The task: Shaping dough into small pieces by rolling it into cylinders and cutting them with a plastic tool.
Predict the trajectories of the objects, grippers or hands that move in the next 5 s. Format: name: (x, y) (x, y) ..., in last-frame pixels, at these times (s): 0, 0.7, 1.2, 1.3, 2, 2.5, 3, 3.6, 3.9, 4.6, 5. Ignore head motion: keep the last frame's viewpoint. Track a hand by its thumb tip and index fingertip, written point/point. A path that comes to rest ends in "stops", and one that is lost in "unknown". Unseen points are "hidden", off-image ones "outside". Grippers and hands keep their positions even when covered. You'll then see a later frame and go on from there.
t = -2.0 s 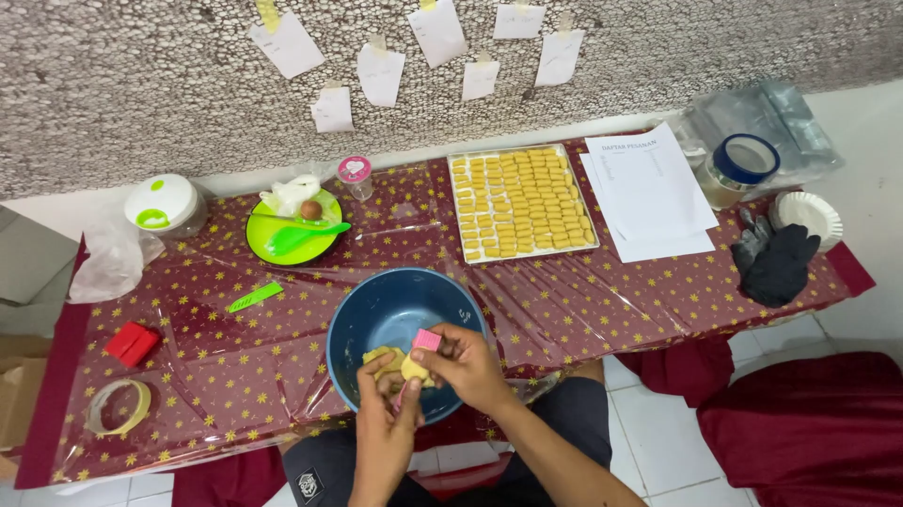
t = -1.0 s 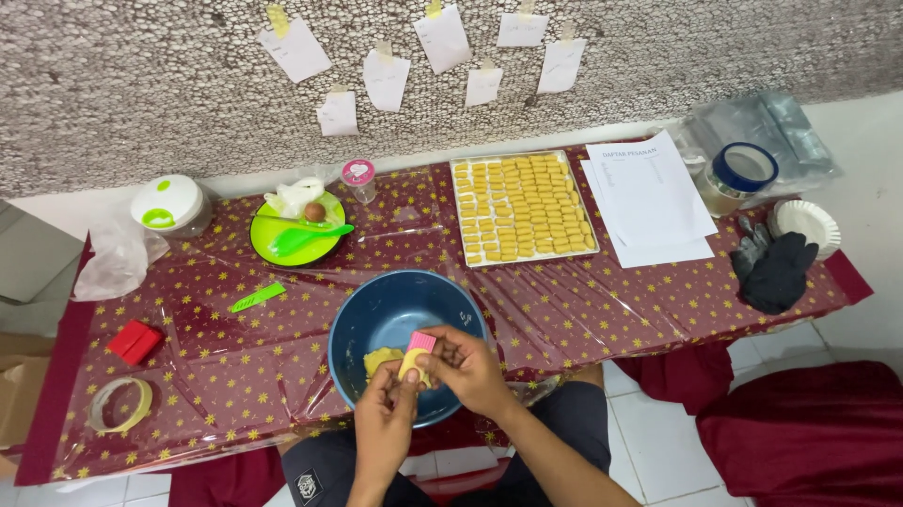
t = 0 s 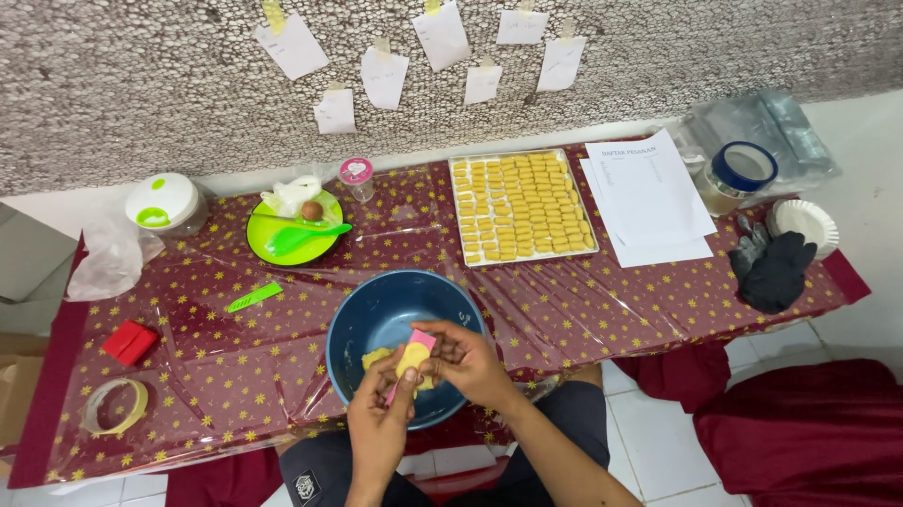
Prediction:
pink ridged plastic paddle: (415, 355) (415, 369) (406, 381) (405, 374) (409, 367) (407, 366) (410, 363) (408, 349) (401, 345) (403, 353) (407, 362)
small yellow dough piece: (413, 361) (419, 371) (419, 373) (416, 362) (420, 351) (420, 347) (420, 348) (413, 340) (403, 338) (406, 339) (412, 344)
left hand: (411, 374)/(406, 349) (415, 381)/(395, 341) (411, 377)/(406, 347) (405, 370)/(410, 352) (424, 358)/(420, 339) (415, 356)/(416, 340) (420, 354)/(425, 342) (406, 350)/(418, 340) (385, 347)/(404, 336) (385, 349)/(407, 341) (397, 347)/(417, 365)
right hand: (418, 368)/(410, 329) (419, 361)/(416, 346) (415, 353)/(411, 359) (423, 349)/(405, 334) (425, 339)/(420, 335) (431, 331)/(415, 323) (427, 329)/(425, 330) (431, 328)/(421, 325) (428, 333)/(415, 320) (416, 342)/(415, 302) (406, 369)/(404, 327)

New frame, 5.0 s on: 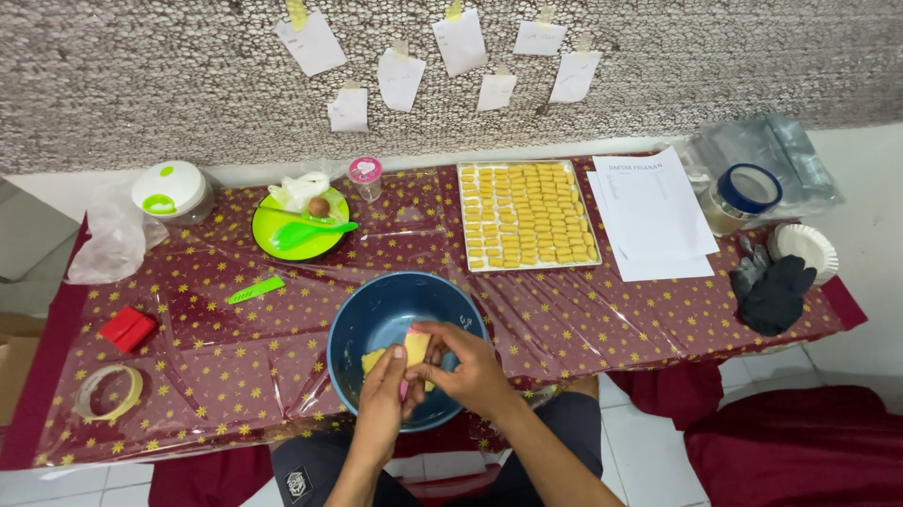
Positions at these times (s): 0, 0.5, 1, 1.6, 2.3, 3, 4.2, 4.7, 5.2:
pink ridged plastic paddle: (411, 365) (409, 367) (416, 365) (423, 365) (428, 369) (426, 371) (431, 372) (422, 365) (422, 359)
small yellow dough piece: (416, 348) (412, 351) (419, 341) (428, 342) (434, 346) (432, 351) (443, 351) (430, 343) (437, 339)
left hand: (401, 349)/(420, 369) (381, 351)/(424, 368) (409, 379)/(402, 344) (415, 383)/(427, 347) (417, 385)/(439, 364) (412, 384)/(433, 352) (415, 388)/(435, 361) (408, 384)/(429, 358) (413, 387)/(421, 348)
right hand: (409, 373)/(410, 330) (415, 362)/(412, 322) (412, 368)/(416, 321) (419, 354)/(430, 329) (413, 361)/(435, 335) (426, 337)/(426, 330) (432, 329)/(436, 323) (445, 325)/(443, 320) (439, 345)/(430, 328)

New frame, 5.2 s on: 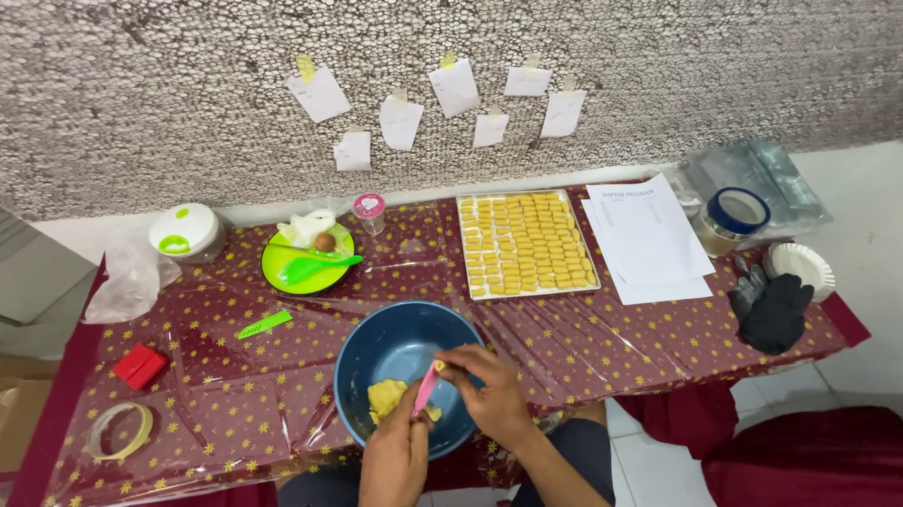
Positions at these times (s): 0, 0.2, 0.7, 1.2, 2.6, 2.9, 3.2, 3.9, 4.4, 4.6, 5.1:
pink ridged plastic paddle: (426, 387) (433, 393) (412, 390) (410, 394) (366, 340) (387, 338) (403, 355) (404, 352) stops
small yellow dough piece: (440, 366) (452, 373) (459, 387) (458, 395) hidden hidden hidden hidden hidden hidden hidden
large lump of yellow dough: (388, 399) (388, 399) (388, 399) (388, 399) (388, 399) (408, 409) (416, 403) (418, 417) stops
left hand: (418, 416)/(425, 376) (420, 418)/(437, 386) (418, 404)/(424, 388) (416, 407)/(420, 399) (369, 356)/(350, 322) (392, 370)/(408, 352) (411, 423)/(418, 385) (408, 400)/(411, 386) (404, 405)/(407, 380) stops
right hand: (442, 372)/(433, 356) (453, 369)/(441, 358) (459, 380)/(445, 371) (459, 387)/(451, 381) (417, 368)/(415, 368) (422, 413)/(423, 409) (422, 417)/(427, 397) (420, 405)/(424, 409) (439, 423)/(434, 421) (442, 418)/(432, 428) (443, 425)/(450, 431)

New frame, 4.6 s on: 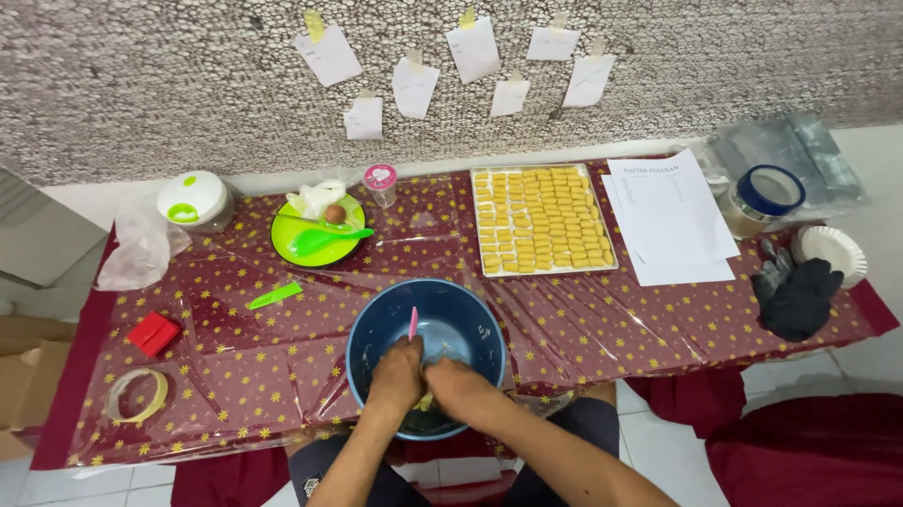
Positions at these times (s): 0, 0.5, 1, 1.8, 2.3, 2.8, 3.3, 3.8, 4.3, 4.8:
pink ridged plastic paddle: (413, 323) (410, 321) (411, 322) (400, 325) (404, 320) (419, 337) (382, 335) (371, 342) (399, 351) (326, 369)
left hand: (414, 368)/(418, 354) (413, 372)/(418, 350) (410, 370)/(417, 341) (406, 339)/(419, 315) (366, 345)/(416, 301) (362, 359)/(361, 334) (343, 364)/(384, 313) (326, 359)/(391, 317) (334, 396)/(381, 334) (375, 377)/(356, 345)
right hand: (451, 393)/(440, 402) (451, 400)/(458, 406) (450, 403)/(454, 407) (419, 395)/(412, 385) (377, 499)/(325, 406) outside/(324, 417) (378, 501)/(326, 391) outside/(300, 428) outside/(306, 418) (417, 403)/(408, 386)

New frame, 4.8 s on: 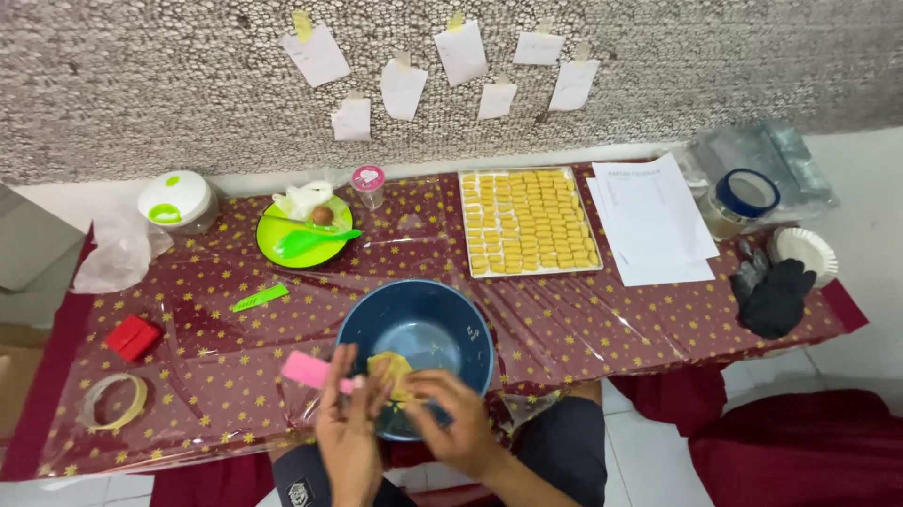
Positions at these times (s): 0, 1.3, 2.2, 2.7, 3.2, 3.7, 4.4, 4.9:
pink ridged plastic paddle: (313, 373) (361, 348) (349, 350) (385, 355) (382, 352) (364, 354) (332, 358) (360, 376)
small yellow dough piece: hidden hidden (417, 353) (419, 356) (413, 358) (405, 357) (371, 344) (409, 363)
left hand: (363, 381)/(343, 349) (381, 366)/(391, 342) (372, 378)/(335, 347) (416, 354)/(423, 352) (419, 357)/(419, 359) (403, 354)/(398, 349) (369, 344)/(372, 329) (401, 369)/(412, 343)
right hand: (406, 405)/(397, 389) (383, 411)/(382, 386) (411, 369)/(412, 343) (418, 365)/(417, 346) (424, 358)/(420, 357) (416, 369)/(418, 371) (411, 375)/(403, 373) (419, 363)/(414, 360)

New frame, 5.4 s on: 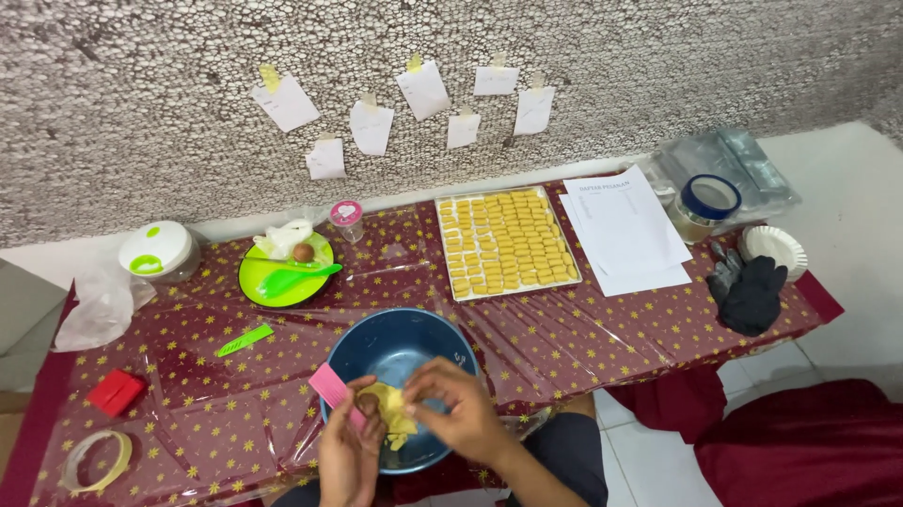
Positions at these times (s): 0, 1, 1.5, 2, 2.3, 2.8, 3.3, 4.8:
pink ridged plastic paddle: (336, 393) (358, 376) (347, 381) (336, 386) (347, 402) (350, 395) (353, 389) (414, 381)
left hand: (351, 390)/(374, 379) (336, 381)/(388, 352) (353, 437)/(363, 368) (327, 384)/(351, 357) (350, 405)/(373, 385) (364, 407)/(373, 365) (366, 378)/(386, 357) (404, 398)/(420, 387)
right hand: (402, 410)/(402, 399) outside/(295, 451) outside/(312, 426) (333, 504)/(293, 456) (345, 505)/(301, 448) (350, 490)/(316, 396) (373, 421)/(360, 375) (403, 402)/(403, 356)

